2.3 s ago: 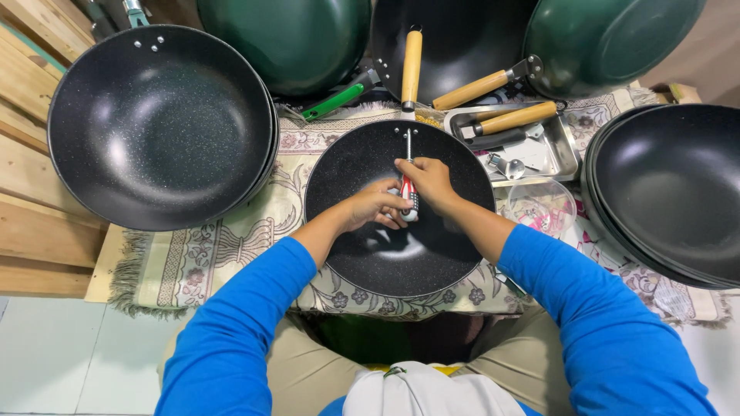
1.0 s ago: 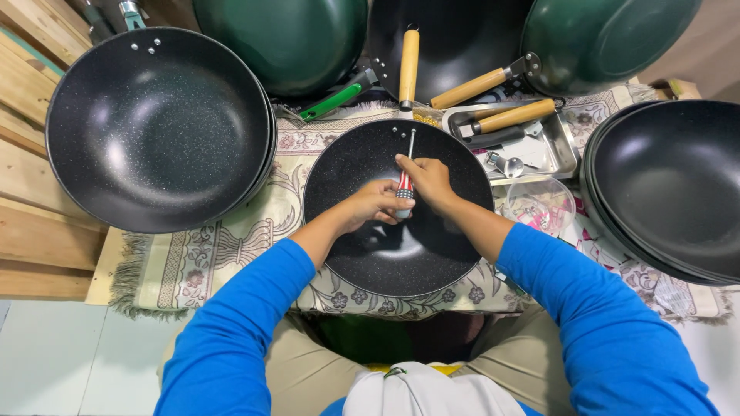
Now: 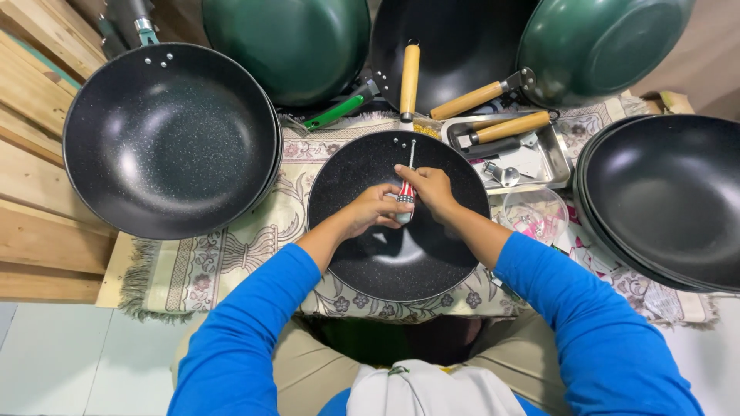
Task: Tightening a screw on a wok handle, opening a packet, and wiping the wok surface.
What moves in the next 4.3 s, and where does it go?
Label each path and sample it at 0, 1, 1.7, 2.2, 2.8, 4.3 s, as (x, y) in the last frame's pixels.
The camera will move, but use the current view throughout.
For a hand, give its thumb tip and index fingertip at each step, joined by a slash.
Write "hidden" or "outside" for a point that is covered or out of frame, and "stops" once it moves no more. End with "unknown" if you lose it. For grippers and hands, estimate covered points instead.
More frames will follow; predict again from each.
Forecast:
screwdriver with red and white flag-pattern handle: (407, 193) (408, 182) (410, 186) (408, 185) (408, 185) (458, 94)
left hand: (411, 207)/(409, 197) (414, 199)/(413, 195) (411, 202)/(410, 194) (412, 201)/(411, 195) (411, 204)/(414, 198) (460, 162)/(446, 142)
right hand: (400, 170)/(410, 187) (403, 168)/(410, 185) (403, 169)/(411, 186) (402, 169)/(410, 187) (403, 167)/(408, 187) (438, 108)/(449, 117)

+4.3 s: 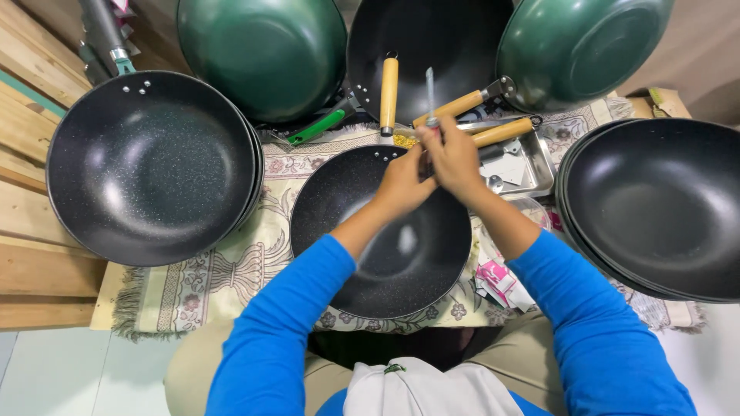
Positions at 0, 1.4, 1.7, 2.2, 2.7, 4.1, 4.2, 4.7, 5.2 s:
black speckled wok with wooden handle: (382, 231) (354, 246) (350, 249) (346, 249) (341, 261) (347, 263) stops
screwdriver with red and white flag-pattern handle: (432, 120) (469, 169) stops
left hand: (445, 178)/(431, 158) (442, 204)/(436, 157) (439, 216)/(440, 168) (437, 221)/(443, 173) (434, 237)/(442, 185) (407, 158)/(405, 156) (406, 152)/(405, 151) (414, 134)/(413, 131) (407, 126)/(407, 126)
right hand: (419, 126)/(431, 133) (508, 116)/(511, 103) (506, 123)/(503, 121) (509, 129)/(504, 122) (482, 188)/(473, 170) (416, 152)/(415, 154) (414, 146)/(414, 146) (418, 134)/(420, 130) (420, 132)/(421, 129)

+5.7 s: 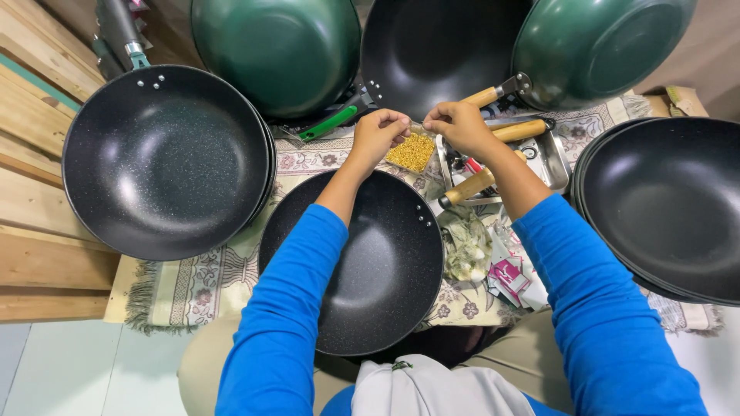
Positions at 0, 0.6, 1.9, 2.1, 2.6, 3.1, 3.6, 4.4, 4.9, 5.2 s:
small pink and white paper tag: hidden hidden hidden hidden hidden hidden hidden (513, 162) (499, 164) (487, 166)
tiny thin tag fastener loop: (416, 124) (441, 135) (453, 154) (474, 157) (524, 163) hidden hidden hidden hidden hidden
left hand: (408, 121)/(408, 120) (443, 155)/(443, 142) (448, 148)/(451, 150) (477, 160)/(477, 159) (521, 157)/(525, 160) (541, 177)/(540, 174) (518, 181)/(517, 174) (518, 184)/(510, 172) (506, 197)/(513, 173) (478, 193)/(467, 139)
right hand: (426, 127)/(426, 125) (446, 135)/(445, 132) (504, 153)/(503, 167) (499, 175)/(497, 144) (523, 167)/(526, 162) (519, 139)/(527, 144) (526, 155)/(531, 157) (523, 160)/(533, 158) (539, 133)/(547, 134) (481, 155)/(485, 156)

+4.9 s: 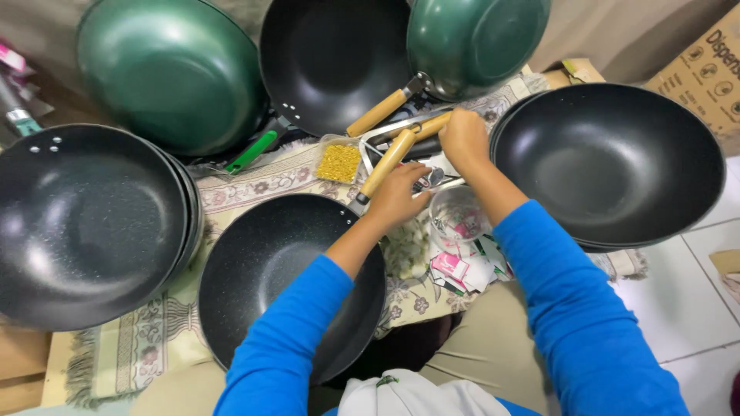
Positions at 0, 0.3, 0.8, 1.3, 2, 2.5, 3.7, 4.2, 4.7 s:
small pink and white paper tag: (417, 163) (398, 168) (340, 197) (361, 217) (363, 222) (364, 225) (364, 229) (369, 216) (358, 220)
left hand: (428, 193)/(431, 169) (391, 196)/(367, 147) (352, 209)/(349, 182) (355, 223)/(362, 192) (354, 227)/(365, 196) (355, 228)/(365, 197) (361, 222)/(374, 205) (347, 201)/(365, 195) (353, 207)/(356, 203)
right hand: (449, 126)/(456, 126) (390, 159)/(394, 159) (333, 208)/(330, 199) (351, 200)/(344, 187) (346, 200)/(344, 196) (347, 203)/(345, 200) (347, 205)/(344, 200) (357, 190)/(357, 189) (348, 195)/(346, 195)

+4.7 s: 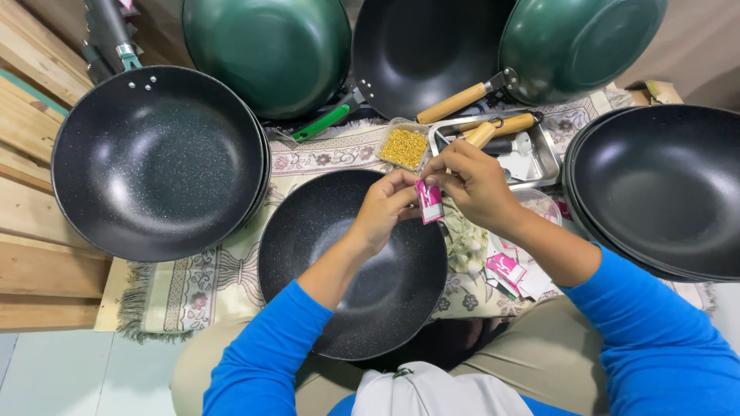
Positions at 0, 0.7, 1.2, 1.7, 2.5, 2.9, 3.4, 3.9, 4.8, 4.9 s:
small pink and white paper tag: (429, 201) (410, 180) (395, 181) (400, 181) (407, 168) (408, 188) (448, 178) (486, 155) (497, 159) (497, 158)
tiny thin tag fastener loop: hidden (422, 168) (414, 171) (419, 173) (419, 171) (422, 166) (450, 147) (493, 126) hidden hidden
left hand: (424, 188)/(426, 185) (402, 168)/(402, 165) (392, 170)/(390, 170) (383, 164)/(379, 169) (379, 159)/(374, 160) (387, 160)/(383, 157) (448, 146)/(444, 141) (491, 129)/(483, 120) (467, 169)/(479, 140) (466, 169)/(478, 137)
right hand: (427, 174)/(426, 173) (434, 169)/(431, 166) (434, 177)/(432, 168) (432, 177)/(432, 168) (434, 177)/(431, 167) (436, 173)/(434, 158) (451, 161)/(451, 146) (498, 126)/(500, 120) (495, 138)/(495, 134) (496, 138)/(494, 135)

